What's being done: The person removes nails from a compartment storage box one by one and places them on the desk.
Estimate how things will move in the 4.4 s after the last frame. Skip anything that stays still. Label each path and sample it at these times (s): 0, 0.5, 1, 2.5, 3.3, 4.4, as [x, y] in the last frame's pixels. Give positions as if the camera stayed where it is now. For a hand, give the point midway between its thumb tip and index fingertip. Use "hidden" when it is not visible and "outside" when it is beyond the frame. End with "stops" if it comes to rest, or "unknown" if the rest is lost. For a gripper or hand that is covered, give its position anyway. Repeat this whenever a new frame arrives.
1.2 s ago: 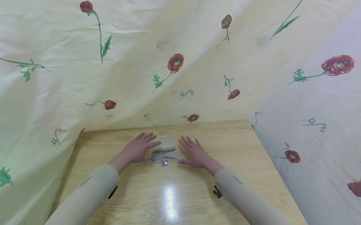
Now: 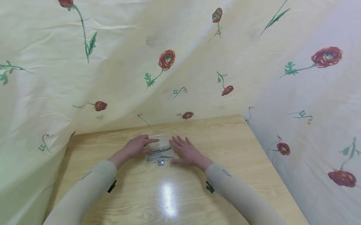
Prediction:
dark metal nail: hidden hidden hidden hidden [155, 152] [147, 146]
left hand: [161, 147] [161, 150] [161, 150] [161, 153] [159, 154] [153, 148]

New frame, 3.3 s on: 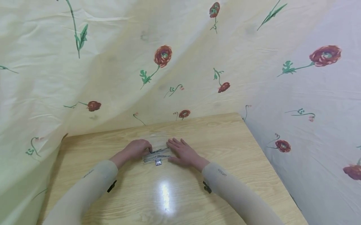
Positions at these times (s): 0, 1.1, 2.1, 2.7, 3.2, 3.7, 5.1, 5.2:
dark metal nail: [151, 152] [143, 145] [124, 147] stops
left hand: [156, 153] [149, 148] [131, 149] [133, 148] [146, 148] [157, 150] [160, 152] [160, 152]

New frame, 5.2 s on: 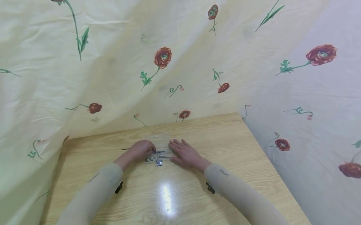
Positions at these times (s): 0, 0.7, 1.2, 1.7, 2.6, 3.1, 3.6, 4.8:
dark metal nail: hidden [155, 151] [154, 149] [152, 149] [127, 151] [126, 151] [126, 151] hidden
left hand: [160, 152] [159, 152] [159, 150] [157, 147] [128, 153] [125, 152] [125, 152] [148, 147]

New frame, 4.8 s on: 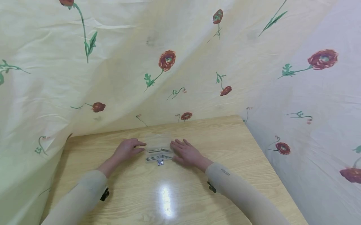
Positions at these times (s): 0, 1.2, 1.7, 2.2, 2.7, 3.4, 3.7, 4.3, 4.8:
left hand: [150, 148] [160, 152] [160, 153] [160, 154] [159, 155] stops

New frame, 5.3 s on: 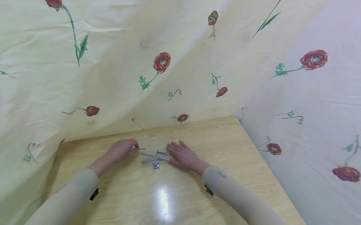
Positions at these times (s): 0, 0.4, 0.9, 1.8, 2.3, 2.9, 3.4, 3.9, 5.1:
dark metal nail: [139, 149] [121, 156] [122, 159] [123, 156] [123, 155] hidden hidden hidden hidden
left hand: [143, 151] [125, 158] [125, 160] [126, 157] [128, 156] [146, 152] [153, 154] stops

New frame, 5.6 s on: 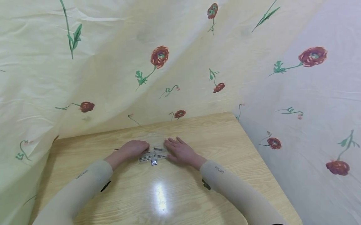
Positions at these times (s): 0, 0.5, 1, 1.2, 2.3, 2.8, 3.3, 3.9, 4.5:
dark metal nail: [148, 151] [150, 148] [126, 148] [120, 152] [120, 158] [120, 158] hidden hidden hidden
left hand: [151, 152] [154, 149] [132, 149] [125, 154] [124, 159] [127, 158] [146, 152] [153, 153] [154, 154]

